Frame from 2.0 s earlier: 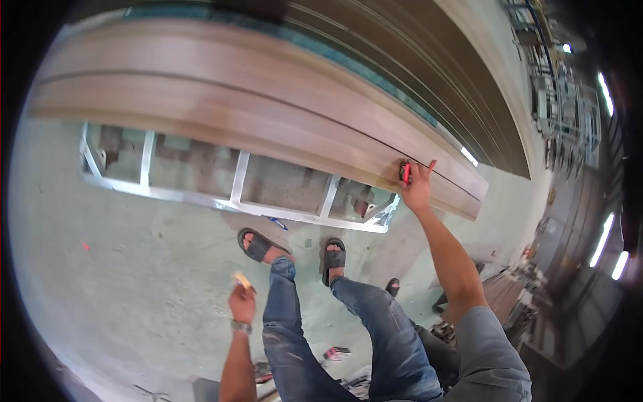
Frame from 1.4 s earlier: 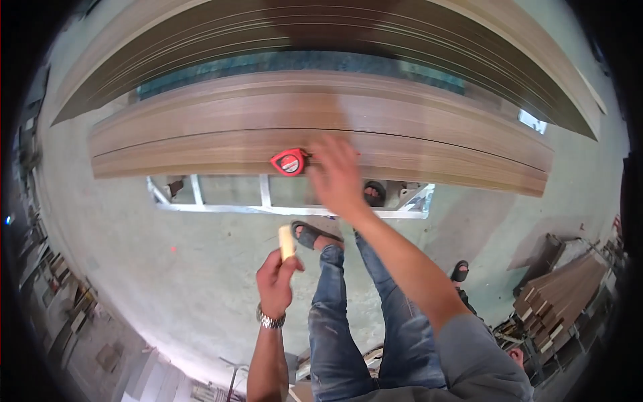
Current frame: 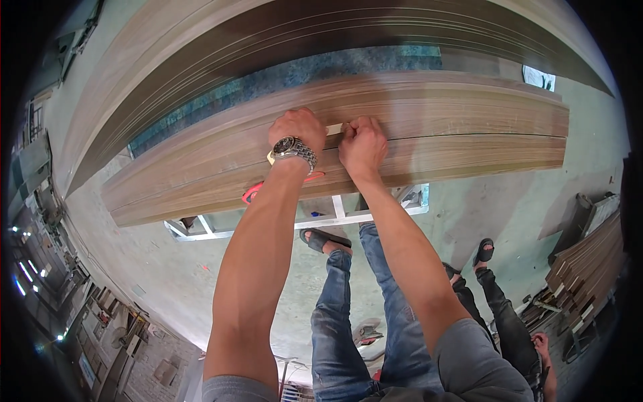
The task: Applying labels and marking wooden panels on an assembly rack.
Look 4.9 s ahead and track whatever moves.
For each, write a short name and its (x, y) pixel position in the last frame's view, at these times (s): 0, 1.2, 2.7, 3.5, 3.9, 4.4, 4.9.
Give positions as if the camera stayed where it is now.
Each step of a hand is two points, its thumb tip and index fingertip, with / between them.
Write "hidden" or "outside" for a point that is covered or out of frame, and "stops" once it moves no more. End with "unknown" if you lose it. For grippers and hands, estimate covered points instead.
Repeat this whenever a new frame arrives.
roll of yellow masking tape: hidden hidden (203, 197) (252, 194) (283, 192) (282, 194) (298, 191)
left hand: (322, 128)/(305, 126) (321, 122)/(308, 129) (221, 201)/(209, 193) (322, 183)/(305, 178) (325, 168)/(309, 164) (324, 165)/(309, 163) (331, 171)/(314, 171)
right hand: (350, 125)/(354, 127) (322, 159)/(324, 130) (306, 216)/(310, 196) (341, 170)/(347, 174) (355, 163)/(363, 162) (329, 190)/(329, 163) (325, 193)/(330, 165)

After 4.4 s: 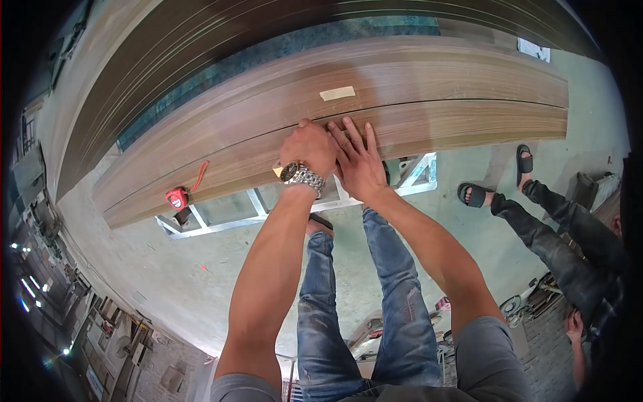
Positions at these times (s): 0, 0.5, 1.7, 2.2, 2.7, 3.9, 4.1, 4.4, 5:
roll of yellow masking tape: (280, 170) (297, 166) (149, 170) (157, 165) stops
left hand: (326, 136)/(309, 135) (333, 142)/(315, 143) (160, 168)/(147, 161) (191, 197)/(177, 182) (190, 191)/(173, 181) (287, 107)/(261, 84) (288, 107)/(261, 84) unknown
right hand: (332, 164)/(331, 134) (328, 168)/(332, 136) (316, 184)/(311, 155) (315, 232)/(319, 231) (337, 204)/(340, 197) (337, 108)/(343, 103) stops

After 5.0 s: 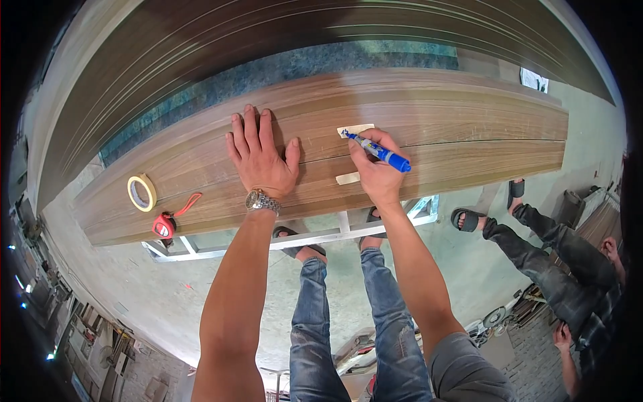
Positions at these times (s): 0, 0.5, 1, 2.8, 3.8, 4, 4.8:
blue marker pen: (378, 151) (388, 151) (388, 152) (402, 147) (375, 198) stops
right hand: (352, 141)/(360, 135) (360, 140)/(368, 135) (361, 139)/(369, 134) (373, 134)/(383, 129) (351, 187)/(359, 181) stops

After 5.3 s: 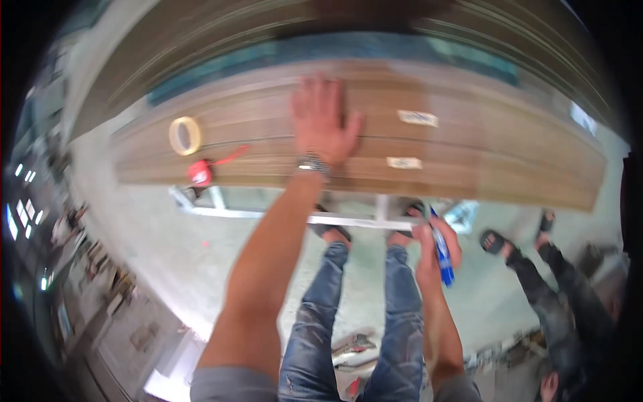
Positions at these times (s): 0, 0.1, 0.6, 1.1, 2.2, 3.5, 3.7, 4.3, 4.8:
roll of yellow masking tape: (185, 135) (185, 135) (191, 136) (196, 173) (283, 233) stops
red tape measure: (200, 173) (200, 173) (209, 174) (207, 197) (295, 249) stops
blue marker pen: (441, 248) (429, 269) (405, 284) (334, 249) (345, 230) hidden hidden hidden hidden
masking tape label marked 15: (404, 163) (404, 163) (404, 163) (404, 163) (404, 163) (400, 203) (397, 209) (410, 277) (462, 386)
bundle of long wooden panels: (345, 166) (345, 166) (345, 166) (345, 166) (345, 166) (329, 181) (325, 189) (322, 237) (349, 332)
left hand: (358, 115)/(335, 79) (365, 113)/(341, 78) (201, 146)/(189, 144) (213, 191)/(206, 187) (267, 187)/(259, 168) (275, 166)/(275, 159) (270, 169)/(270, 163) (252, 225)/(244, 203) (225, 314)/(213, 301)
right hand: (425, 227)/(430, 217) (418, 247)/(421, 237) (403, 265)/(403, 253) (341, 257)/(344, 256) (390, 209)/(385, 208) (447, 226)/(438, 199) (445, 232)/(436, 205) (454, 288)/(448, 257) (489, 351)/(486, 324)

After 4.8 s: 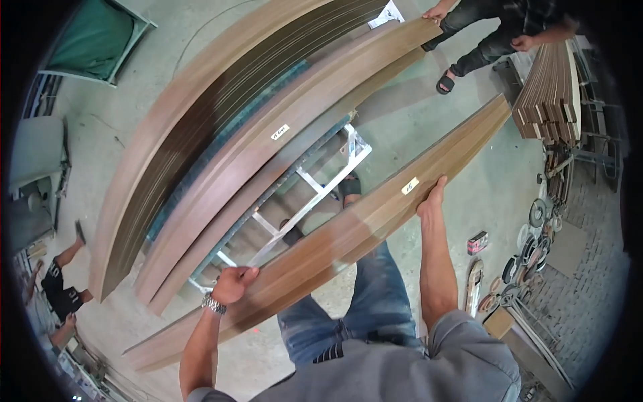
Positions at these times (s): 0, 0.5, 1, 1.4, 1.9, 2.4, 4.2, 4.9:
masking tape label marked 15: (410, 186) (492, 142) (529, 125) (558, 97) (541, 64) (545, 53) hidden hidden
bundle of long wooden panels: (337, 241) (359, 218) (425, 182) (464, 173) (445, 153) (443, 128) hidden hidden
bundle of long wooden panels: (239, 166) (239, 166) (239, 166) (239, 166) (239, 166) (239, 166) (239, 166) (260, 171)
left hand: (256, 270)/(250, 279) (293, 264)/(270, 266) (374, 253)/(337, 285) (481, 216)/(445, 233) (503, 113)/(486, 129) (504, 87)/(485, 96) (431, 213)/(425, 214) (289, 143)/(296, 145)
right hand: (445, 176)/(429, 172) (489, 138)/(468, 133) (509, 117)/(491, 109) (527, 84)/(510, 76) (523, 65)/(506, 63) (514, 44)/(513, 51) unknown

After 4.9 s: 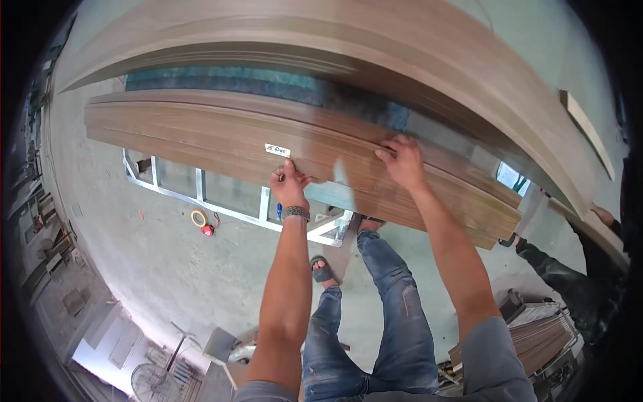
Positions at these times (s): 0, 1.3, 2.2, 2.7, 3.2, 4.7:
masking tape label marked 15 Đực: (277, 151) (281, 152) (283, 153) (278, 149) (265, 151) (258, 153)
bundle of long wooden panels: (246, 143) (244, 140) (241, 140) (228, 131) (217, 126) (208, 124)
left hand: (290, 162)/(296, 168) (270, 167)/(282, 168) (241, 157)/(238, 153) (248, 160)/(242, 153) (212, 143)/(207, 142) (198, 139)/(197, 136)
right hand: (385, 149)/(388, 141) (389, 149)/(389, 145) (385, 151)/(382, 141) (288, 148)/(275, 124) (291, 145)/(282, 122) (290, 145)/(283, 120)

